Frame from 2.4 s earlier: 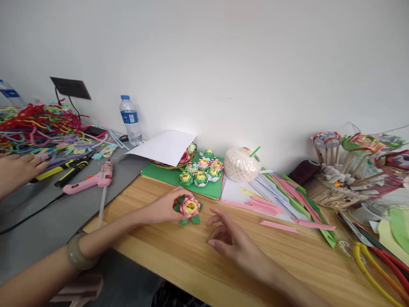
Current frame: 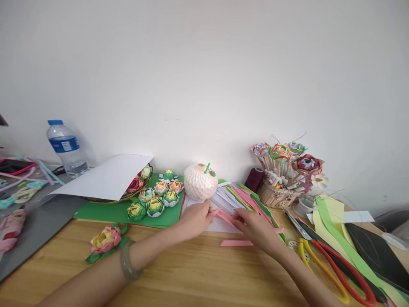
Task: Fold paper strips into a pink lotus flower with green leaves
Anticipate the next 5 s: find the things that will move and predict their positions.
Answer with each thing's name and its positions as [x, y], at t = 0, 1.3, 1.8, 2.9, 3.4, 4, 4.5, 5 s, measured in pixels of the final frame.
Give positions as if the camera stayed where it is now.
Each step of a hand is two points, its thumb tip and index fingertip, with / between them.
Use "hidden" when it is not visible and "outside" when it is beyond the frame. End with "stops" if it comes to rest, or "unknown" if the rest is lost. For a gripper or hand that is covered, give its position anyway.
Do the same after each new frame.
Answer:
stack of folded pink and yellow paper strips: [224, 217] [219, 224] [218, 221] [207, 230] [205, 220] [206, 216] [204, 210] [211, 214]
folded yellow paper strip: [209, 211] [209, 211] hidden hidden hidden [216, 205] [219, 206] [213, 213]
left hand: [214, 214]/[212, 216] [228, 229]/[226, 216] [223, 220]/[221, 210] [212, 214]/[215, 218] [209, 208]/[211, 212] [208, 205]/[211, 212] [208, 204]/[211, 207] [211, 206]/[217, 205]
right hand: [235, 220]/[235, 226] [219, 219]/[215, 226] [223, 216]/[225, 226] [229, 214]/[227, 218] [223, 215]/[220, 222] [226, 210]/[224, 216] [227, 210]/[226, 213] [215, 219]/[216, 226]

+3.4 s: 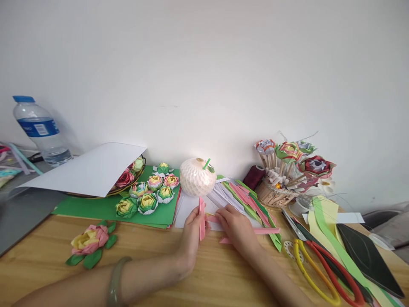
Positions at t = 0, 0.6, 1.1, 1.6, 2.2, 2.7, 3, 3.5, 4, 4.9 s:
stack of folded pink and yellow paper strips: [201, 218] [202, 213] [200, 207] [207, 212] [209, 215] [211, 225] [212, 224] [209, 211] [210, 212] [214, 216]
bunch of folded pink paper strips: [213, 218] [219, 221] [224, 223] hidden hidden hidden hidden [231, 235] stops
folded yellow paper strip: hidden [214, 203] [217, 205] [211, 213] [209, 215] [212, 230] hidden hidden hidden hidden
left hand: [207, 208]/[208, 211] [207, 205]/[209, 211] [206, 203]/[208, 206] [210, 206]/[216, 205] [215, 208]/[218, 212] [220, 215]/[222, 217] [220, 212]/[219, 221] [213, 215]/[213, 217] [210, 217]/[215, 217] [221, 218]/[223, 217]
right hand: [220, 214]/[217, 220] [224, 209]/[221, 214] [226, 210]/[225, 212] [213, 220]/[213, 227] [215, 228]/[212, 217] [204, 247]/[208, 202] [207, 244]/[211, 201] [248, 208]/[242, 200] [260, 203]/[259, 211] [243, 210]/[238, 209]

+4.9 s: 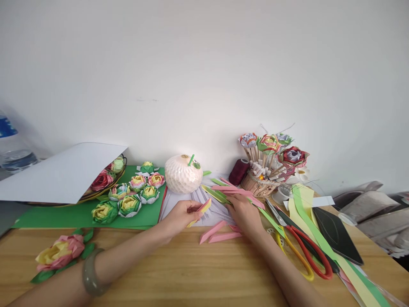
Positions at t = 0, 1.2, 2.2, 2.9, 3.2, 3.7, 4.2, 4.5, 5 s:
left hand: [206, 212]/[209, 211] [206, 203]/[209, 200] [205, 205]/[207, 203] [209, 209]/[209, 205] [207, 205]/[206, 202] [207, 211]/[205, 208] [206, 210]/[202, 208] stops
right hand: [229, 202]/[225, 202] [217, 205]/[221, 220] [202, 219]/[203, 227] [209, 214]/[210, 223] [211, 212]/[209, 222] [213, 218]/[216, 223] [212, 217]/[215, 224] [210, 217]/[213, 225] [198, 224]/[206, 220]

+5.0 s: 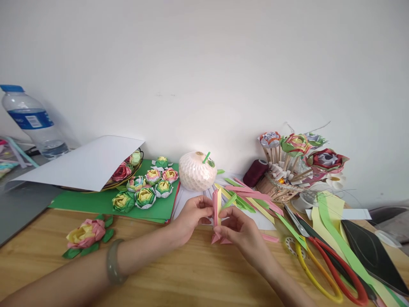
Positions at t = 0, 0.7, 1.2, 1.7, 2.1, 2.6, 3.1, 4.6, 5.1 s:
stack of folded pink and yellow paper strips: [217, 209] [217, 209] [206, 221] [202, 220] [201, 222] [200, 226] [199, 229] stops
bunch of folded pink paper strips: [218, 238] [218, 238] [218, 238] [231, 240] [240, 212] [218, 210] [219, 212] [217, 204] [217, 196]
folded pink paper strip: [270, 239] [270, 239] hidden hidden hidden hidden [251, 221] hidden hidden
left hand: [218, 210]/[214, 208] [221, 208]/[227, 203] [213, 216]/[214, 211] [203, 217]/[200, 217] [226, 218]/[229, 214] [226, 211]/[225, 220] [226, 209]/[224, 217] [219, 200]/[220, 203] [218, 192]/[220, 194]
right hand: [213, 224]/[220, 221] [216, 226]/[225, 223] [236, 221]/[235, 222] [243, 237]/[236, 242] [234, 208]/[237, 217] [231, 219]/[224, 216] [254, 219]/[253, 224] [235, 200]/[230, 198] [244, 198]/[241, 203]

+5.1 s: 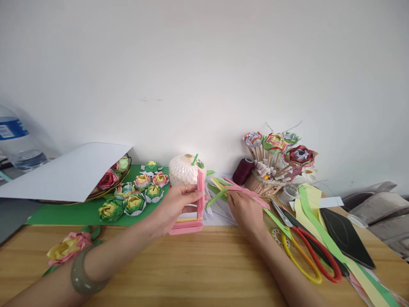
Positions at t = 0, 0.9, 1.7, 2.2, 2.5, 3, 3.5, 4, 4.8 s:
bunch of folded pink paper strips: [201, 196] [203, 208] [204, 204] [203, 210] [205, 219] [207, 224] [207, 226] [206, 226] [206, 216]
folded yellow paper strip: hidden hidden [212, 193] [211, 206] [211, 215] [210, 233] [212, 232] hidden hidden
left hand: [205, 192]/[208, 194] [211, 206]/[210, 207] [210, 203]/[211, 203] [212, 205]/[213, 207] [217, 219]/[211, 227] [218, 221]/[216, 229] [217, 214]/[218, 219] [220, 223]/[213, 224] [215, 221]/[215, 227]
right hand: [233, 196]/[231, 201] [234, 198]/[234, 202] [221, 204]/[219, 206] [210, 218]/[202, 208] [219, 206]/[214, 199] [211, 223]/[212, 194] [208, 255]/[209, 195] [200, 254]/[204, 197] [214, 217]/[209, 214]

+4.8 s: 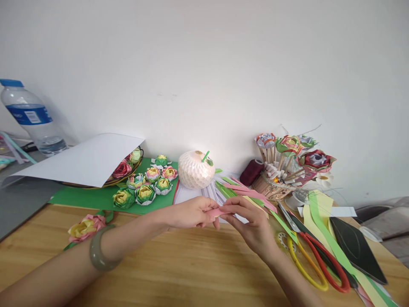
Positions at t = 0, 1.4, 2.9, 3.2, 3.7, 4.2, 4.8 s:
bunch of folded pink paper strips: [216, 212] [225, 206] [224, 201] [225, 203] [216, 215] [222, 205] [222, 204]
left hand: [225, 218]/[224, 223] [221, 210]/[226, 208] [218, 197]/[212, 196] [216, 199]/[215, 197] [224, 208]/[226, 225] [222, 208]/[216, 221] [223, 209]/[221, 221]
right hand: [223, 214]/[218, 211] [232, 205]/[231, 198] [243, 200]/[233, 198] [233, 205]/[227, 198] [232, 207]/[227, 212] [231, 201]/[230, 212] [232, 202]/[235, 213]

